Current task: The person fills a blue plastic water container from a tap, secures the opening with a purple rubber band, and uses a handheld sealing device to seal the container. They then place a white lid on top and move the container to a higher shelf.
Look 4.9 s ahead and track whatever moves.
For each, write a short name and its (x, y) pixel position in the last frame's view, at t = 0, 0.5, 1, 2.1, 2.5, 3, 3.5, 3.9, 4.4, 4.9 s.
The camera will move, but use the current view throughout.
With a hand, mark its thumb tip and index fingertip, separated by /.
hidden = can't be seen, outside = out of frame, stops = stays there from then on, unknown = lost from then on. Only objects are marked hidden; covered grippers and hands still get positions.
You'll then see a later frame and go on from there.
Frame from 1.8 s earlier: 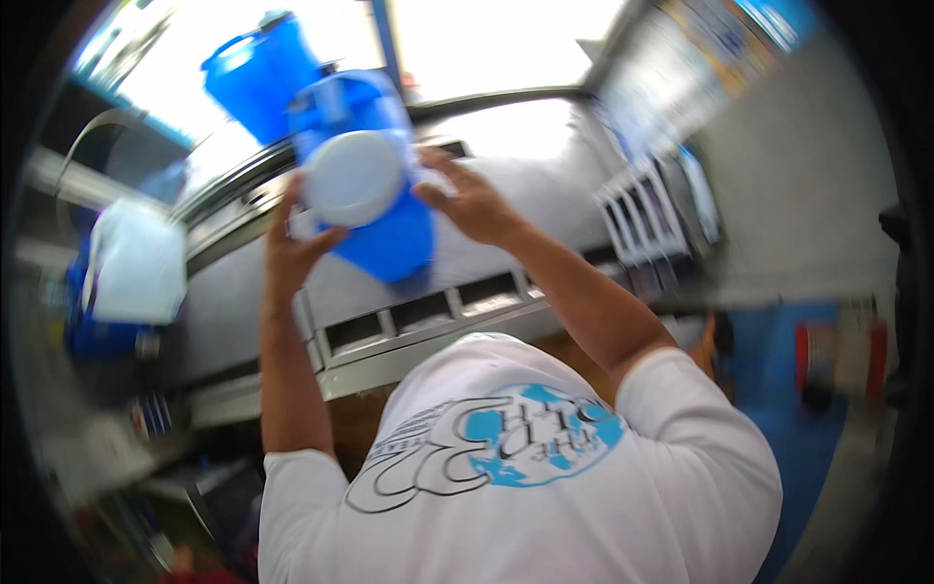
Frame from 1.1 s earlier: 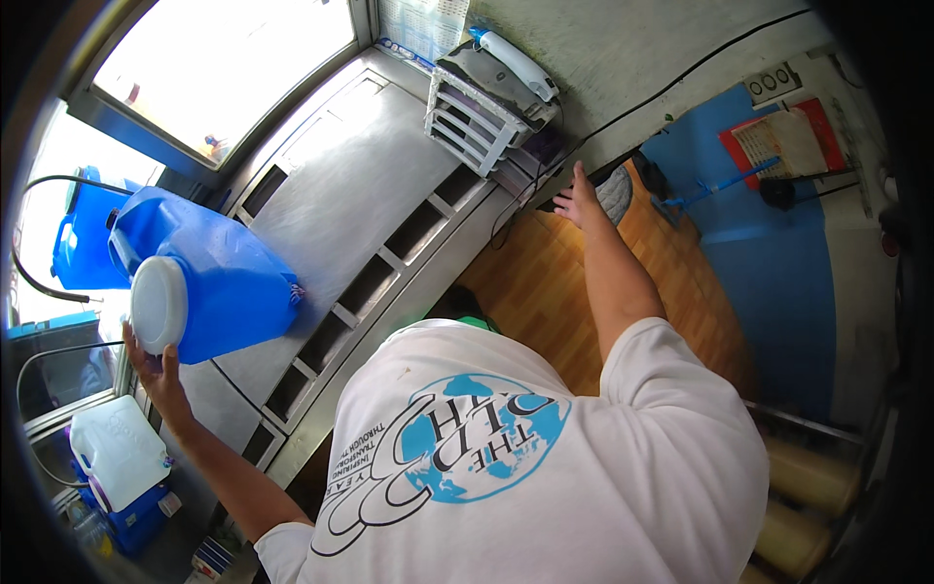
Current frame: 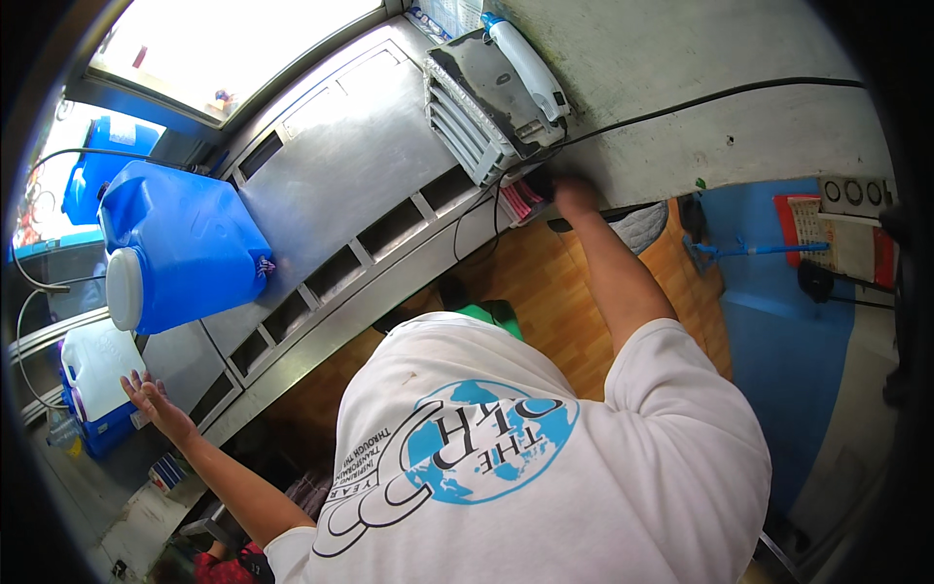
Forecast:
purple plastic seal band: hidden hidden (413, 279) (153, 260) (147, 274) (141, 280) stops
white heat gun with blue nozzle: (527, 66) (527, 66) (527, 66) (527, 66) (527, 66) (535, 51) (322, 78) (179, 231) (159, 221) (150, 222)
left hand: (140, 385)/(125, 374) (156, 385)/(137, 373) (344, 346)/(316, 296) (122, 271)/(136, 270) (152, 269)/(122, 220) (167, 298)/(123, 235) stops
right hand: (558, 186)/(555, 186) (556, 182)/(558, 178) (423, 271)/(427, 274) (137, 221)/(145, 211) (343, 47)/(354, 14) (557, 87)/(573, 58) (394, 81)/(392, 79) (227, 189)/(229, 188) (199, 187)/(207, 176) (189, 185)/(198, 172)

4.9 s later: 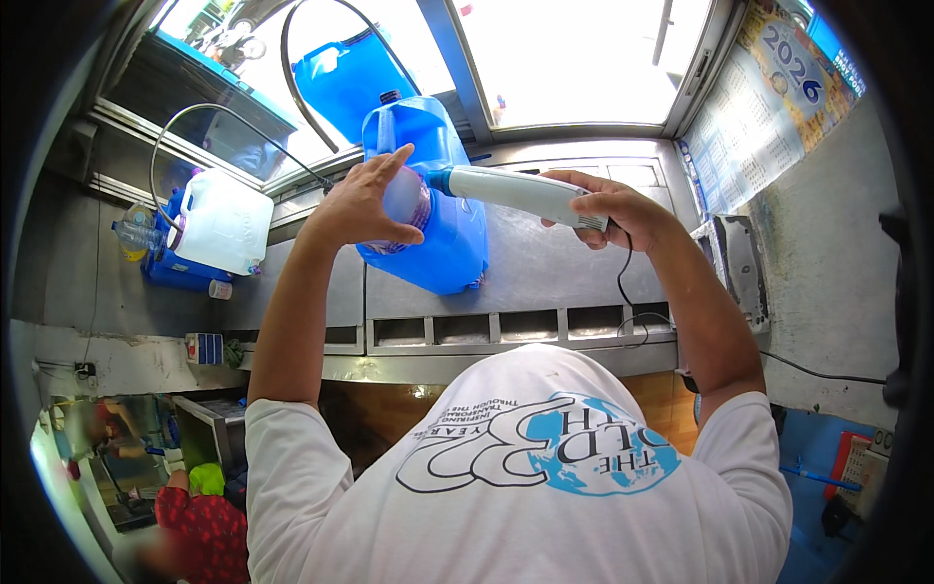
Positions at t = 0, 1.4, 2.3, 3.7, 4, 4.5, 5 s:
white heat gun with blue nozzle: (520, 194) (448, 146) (457, 191) (412, 149) (468, 187) (513, 231) (516, 221)
left hand: (416, 242)/(406, 147) (421, 242)/(330, 202) (431, 244)/(332, 202) (361, 232)/(342, 180) (338, 244)/(335, 194) (329, 235)/(335, 193) (341, 233)/(349, 189)
right hand: (575, 202)/(541, 180) (513, 138)/(497, 112) (562, 181)/(518, 145) (500, 125)/(483, 96) (567, 174)/(531, 139) (601, 246)/(564, 202) (593, 252)/(567, 209)

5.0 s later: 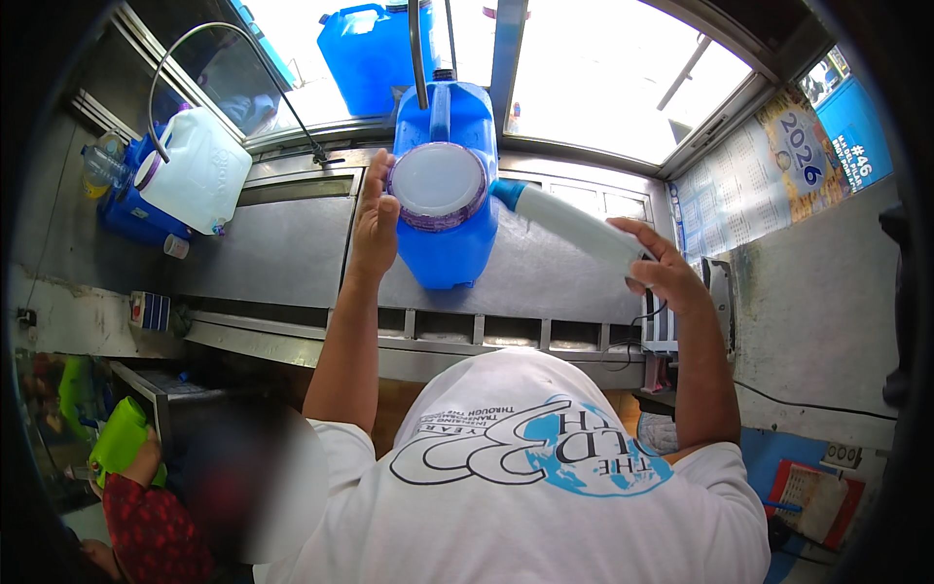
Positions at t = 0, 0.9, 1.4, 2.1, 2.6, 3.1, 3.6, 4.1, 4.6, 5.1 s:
white heat gun with blue nozzle: (572, 231) (574, 237) (547, 270) (539, 284) (568, 253) (568, 263) (561, 272) (540, 290) (489, 297) (715, 291)
left hand: (383, 200)/(385, 155) (389, 193)/(382, 151) (391, 194)/(388, 146) (384, 192)/(378, 148) (376, 191)/(372, 156) (371, 224)/(367, 172) (369, 239)/(367, 180) (366, 240)/(373, 178) (364, 225)/(369, 165) (434, 222)/(380, 154)
right hand: (631, 272)/(606, 229) (626, 290)/(608, 240) (613, 310)/(594, 256) (592, 327)/(577, 274) (601, 314)/(593, 263) (602, 328)/(598, 275) (598, 340)/(598, 286) (581, 357)/(587, 300) (546, 360)/(550, 292) (717, 322)/(720, 296)

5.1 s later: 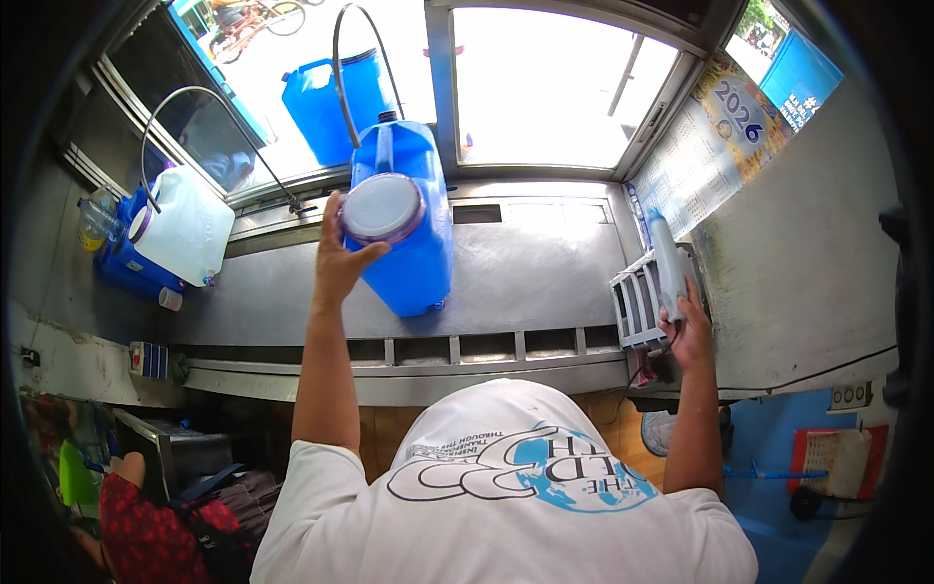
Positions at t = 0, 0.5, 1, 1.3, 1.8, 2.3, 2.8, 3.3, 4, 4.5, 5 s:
white heat gun with blue nozzle: (668, 267) (704, 285) stops
left hand: (388, 247)/(338, 194) (387, 245)/(345, 198) (404, 251)/(360, 199) (407, 255)/(367, 200) (416, 262)/(381, 198) (399, 262)/(367, 189) (374, 258)/(357, 196) (390, 260)/(368, 186) (380, 251)/(348, 182) (393, 264)/(364, 178) (371, 257)/(355, 179)
right hand: (681, 298)/(681, 275) (708, 319)/(717, 306) (485, 236)/(487, 203) (394, 196)/(401, 175) (416, 199)/(422, 179) (412, 208)/(424, 186) (432, 209)/(442, 195) (419, 200)/(432, 183) (422, 201)/(434, 189) (408, 199)/(424, 185) (383, 207)/(412, 182)

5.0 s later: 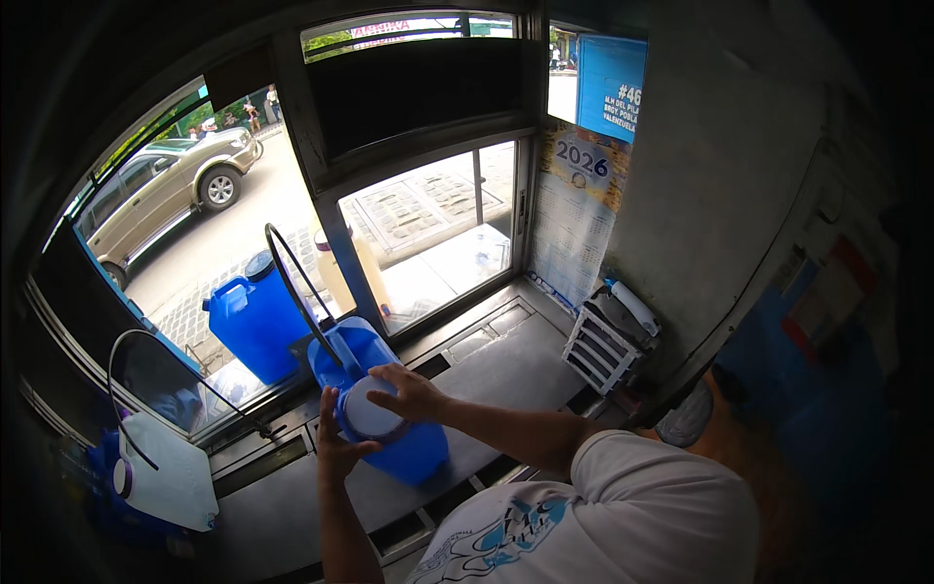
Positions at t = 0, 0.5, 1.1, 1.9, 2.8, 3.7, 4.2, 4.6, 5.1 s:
left hand: (379, 449)/(325, 391) (334, 426)/(346, 395) (327, 423)/(346, 397) (406, 434)/(363, 381) (412, 439)/(377, 381) (416, 433)/(380, 373) (406, 438)/(386, 373) (418, 430)/(376, 373) (415, 436)/(382, 374)
right hand: (369, 405)/(375, 374) (387, 450)/(347, 404) (359, 449)/(342, 398) (372, 384)/(367, 372) (392, 392)/(384, 376) stops

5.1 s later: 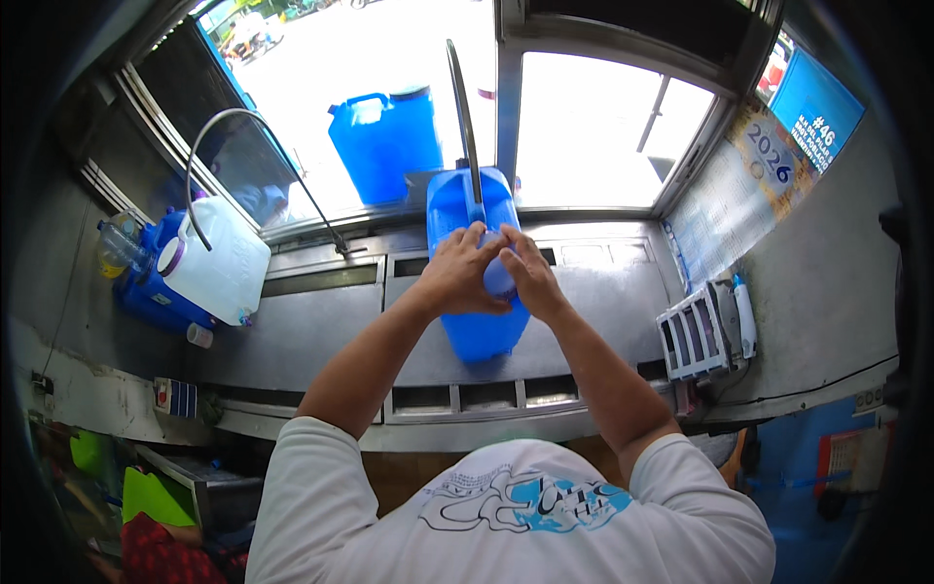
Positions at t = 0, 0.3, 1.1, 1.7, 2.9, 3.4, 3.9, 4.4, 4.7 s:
blue water container with white lid: (477, 266) (485, 273) (504, 296) (501, 300) (518, 311) (515, 296) (556, 249) (576, 189) (562, 161)
purple plastic seal band: (492, 272) (497, 293) (505, 321) (502, 320) (554, 316) (532, 293) (591, 248) (599, 172) (585, 138)
metal-framed sliding window pane: (607, 133) (607, 133) (607, 133) (607, 133) (595, 129) (516, 111) (477, 104) stops
left hand: (504, 314)/(504, 237) (502, 327)/(518, 258) (498, 370)/(515, 293) (497, 375)/(505, 290) (549, 264)/(533, 259) (537, 256)/(532, 251) (591, 184)/(585, 188) (587, 115)/(575, 123) (563, 215)/(541, 195)
right hand: (504, 257)/(505, 233) (516, 280)/(515, 251) (524, 199)/(520, 191) (521, 200)/(523, 192) (656, 160)/(658, 156) (576, 165)/(576, 151) (608, 297)/(617, 272) (600, 226)/(622, 207) (589, 189)/(609, 179)

